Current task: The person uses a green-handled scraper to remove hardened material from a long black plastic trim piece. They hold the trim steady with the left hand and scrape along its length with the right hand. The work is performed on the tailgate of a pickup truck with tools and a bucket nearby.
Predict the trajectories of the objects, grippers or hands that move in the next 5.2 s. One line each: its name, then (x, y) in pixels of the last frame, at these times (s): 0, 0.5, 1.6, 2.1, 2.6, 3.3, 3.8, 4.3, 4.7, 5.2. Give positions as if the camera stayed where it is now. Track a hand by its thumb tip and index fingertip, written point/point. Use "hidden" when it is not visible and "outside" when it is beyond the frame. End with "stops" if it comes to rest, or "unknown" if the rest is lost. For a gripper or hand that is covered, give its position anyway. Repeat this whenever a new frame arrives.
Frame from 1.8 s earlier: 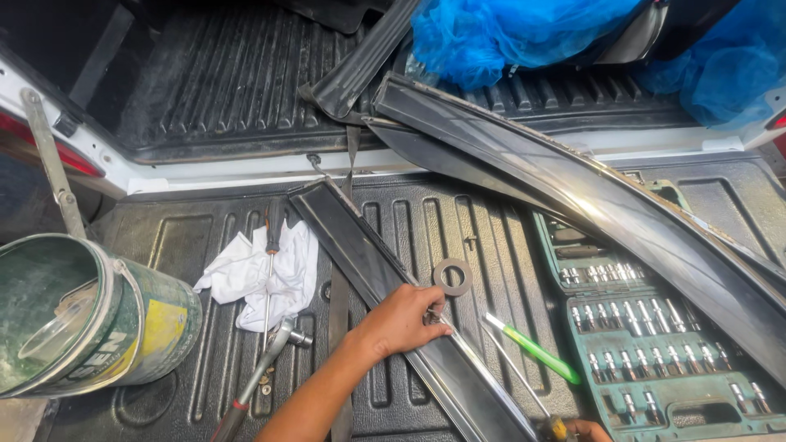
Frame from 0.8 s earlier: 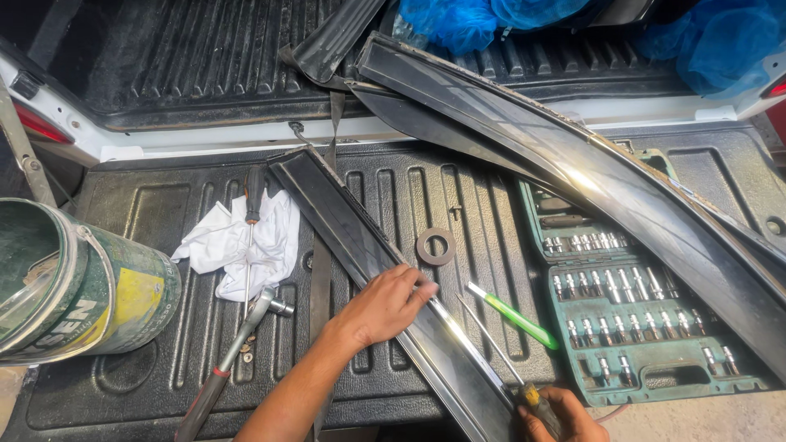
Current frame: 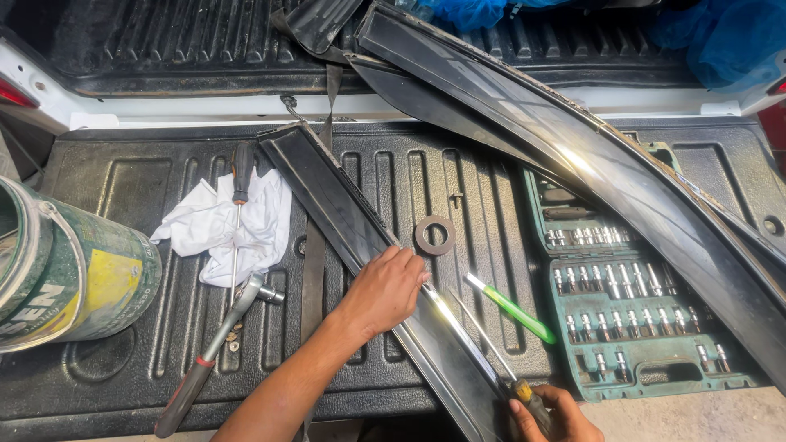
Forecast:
long black plastic trim piece: (393, 292) (384, 282) (358, 316) (349, 302) (346, 295) (337, 298) (332, 305) (332, 297) (340, 297) (341, 303)
yellow and black handled screwdriver: (504, 362) (498, 365) (472, 390) (468, 363) (468, 354) (460, 354) (461, 360) (463, 357) (472, 363) (469, 362)
left hand: (425, 274)/(413, 278) (420, 264)/(404, 271) (396, 296)/(385, 294) (384, 277)/(372, 278) (378, 274)/(369, 278) (368, 274)/(358, 279) (363, 276)/(352, 284) (377, 293)/(354, 285) (372, 283)/(363, 283) (372, 282)/(361, 280)
right hand: (515, 395)/(531, 385) (506, 393)/(523, 367) (488, 434)/(486, 397) (487, 400)/(485, 367) (492, 387)/(491, 359) (485, 401)/(484, 366) (484, 389)/(483, 362) (484, 382)/(488, 365) (491, 389)/(496, 362) (492, 394)/(491, 371)

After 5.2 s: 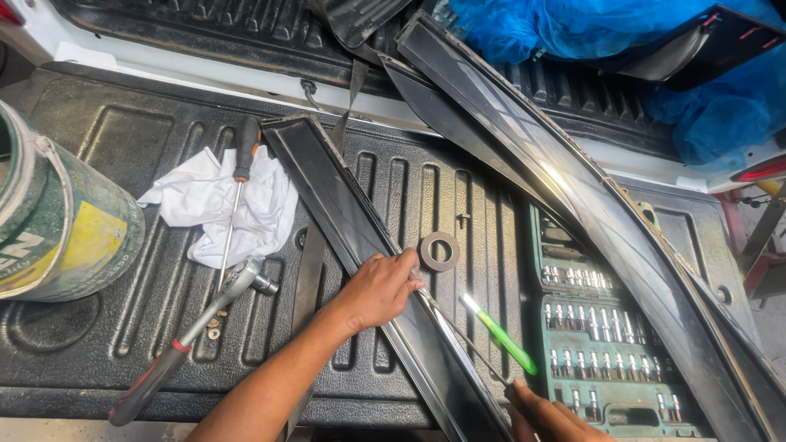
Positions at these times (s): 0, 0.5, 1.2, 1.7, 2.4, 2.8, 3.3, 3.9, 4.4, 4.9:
yellow and black handled screwdriver: (494, 371) (488, 372) (493, 364) (494, 363) (493, 359) (498, 357) (491, 348) (502, 347) (501, 341) (499, 338)
left hand: (419, 279)/(409, 276) (413, 280)/(401, 279) (415, 277)/(404, 276) (408, 276)/(399, 274) (413, 271)/(407, 268) (413, 273)/(402, 274) (403, 275)/(399, 270) (417, 275)/(413, 271) (416, 271)/(412, 268) (414, 269)/(410, 263)
right hand: (514, 404)/(516, 381) (504, 403)/(509, 381) (517, 399)/(518, 375) (514, 388)/(516, 372) (515, 387)/(518, 365) (511, 378)/(515, 356) (515, 388)/(517, 361) (527, 395)/(532, 360) (530, 386)/(532, 351) (523, 377)/(529, 356)

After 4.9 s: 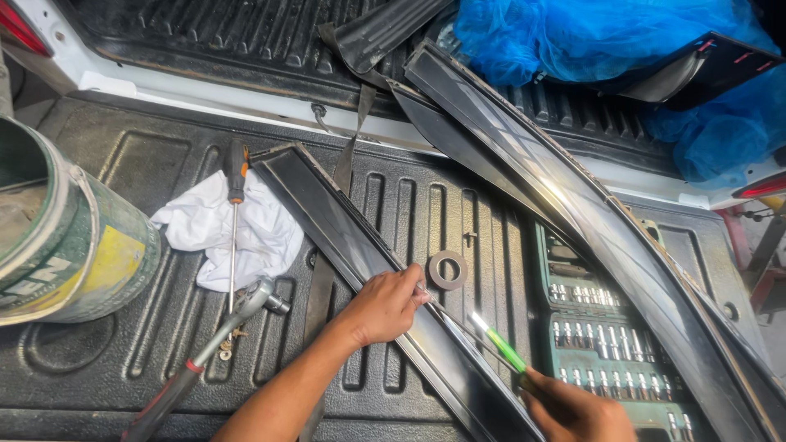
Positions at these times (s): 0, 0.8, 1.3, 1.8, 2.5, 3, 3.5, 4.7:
long black plastic trim piece: (393, 307) (392, 305) (393, 309) (408, 323) (438, 329) (434, 308) (432, 312) (419, 315)
yellow and black handled screwdriver: (501, 361) (517, 369) (505, 365) (540, 379) (546, 413) (533, 404) (520, 394) (541, 396)
left hand: (418, 295)/(414, 289) (424, 294)/(414, 283) (424, 298)/(417, 287) (441, 301)/(430, 293) (462, 312)/(459, 300) (470, 311)/(461, 296) (463, 303)/(460, 293) (448, 303)/(447, 288)
right hand: (525, 400)/(531, 379) (524, 385)/(528, 372) (527, 398)/(537, 381) (534, 406)/(557, 394) (542, 431)/(568, 419) (542, 412)/(563, 397) (536, 423)/(549, 402) (561, 422)/(565, 403)

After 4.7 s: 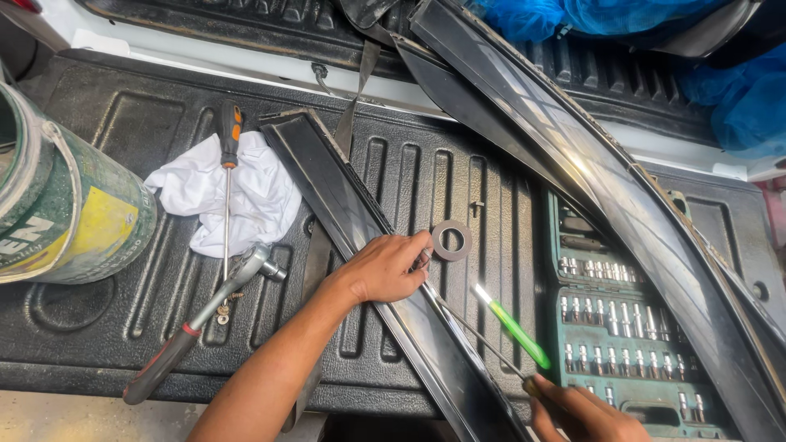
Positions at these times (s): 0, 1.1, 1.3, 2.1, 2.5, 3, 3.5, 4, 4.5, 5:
yellow and black handled screwdriver: (511, 366) (499, 354) (501, 362) (506, 365) (501, 347) (506, 351) (509, 356) (511, 365) (502, 362) (512, 368)
left hand: (421, 271)/(420, 255) (415, 271)/(416, 248) (411, 276)/(411, 255) (413, 272)/(412, 250) (415, 255)/(416, 242) (411, 260)/(411, 246) (410, 265)/(410, 247) (411, 271)/(411, 254) (414, 275)/(413, 260) (423, 280)/(422, 265)
right hand: (528, 392)/(534, 373) (514, 370)/(520, 363) (508, 362)/(514, 355) (518, 369)/(524, 361) (522, 378)/(528, 371) (527, 391)/(536, 369) (529, 393)/(536, 369) (521, 404)/(527, 384) (531, 369)/(540, 363) (535, 398)/(541, 381)

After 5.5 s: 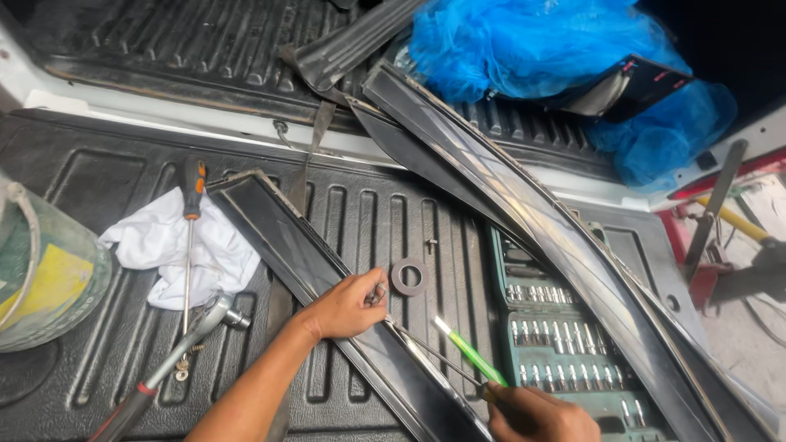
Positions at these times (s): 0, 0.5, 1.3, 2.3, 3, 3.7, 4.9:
yellow and black handled screwdriver: (469, 378) (470, 374) (465, 370) (486, 374) (466, 380) (498, 378) (470, 377)
right hand: (491, 402)/(493, 391) (493, 406)/(497, 386) (481, 401)/(489, 375) (503, 394)/(509, 389) (493, 414)/(501, 396) (503, 382)/(512, 371) (476, 390)/(487, 380)

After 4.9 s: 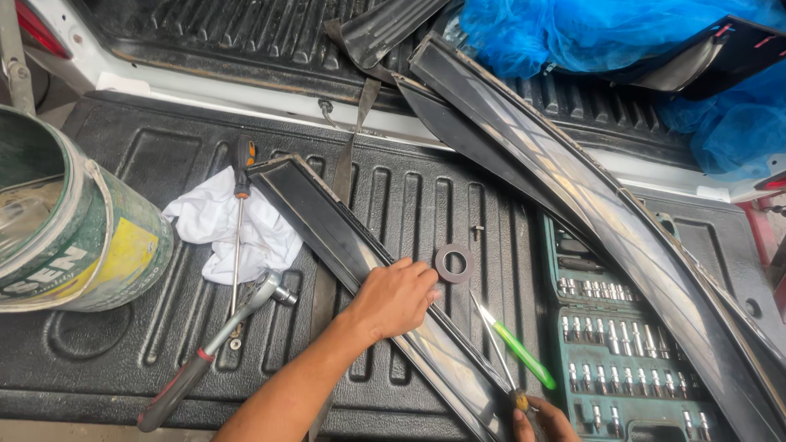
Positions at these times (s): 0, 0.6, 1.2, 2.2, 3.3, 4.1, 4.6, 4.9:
long black plastic trim piece: (395, 307) (391, 293) stops
yellow and black handled screwdriver: (508, 374) (504, 383) (511, 359) (518, 353) (519, 357) (515, 358) (514, 357) (516, 364)
left hand: (434, 294)/(425, 289) (429, 279)/(416, 279) (427, 279)/(411, 280) (429, 274)/(415, 276) stops
right hand: (514, 388)/(526, 378) (511, 396)/(516, 388) (526, 385)/(535, 375) (535, 376)/(545, 359) (535, 384)/(542, 365) (527, 383)/(535, 372) (534, 377)/(543, 367) (531, 385)/(541, 370)

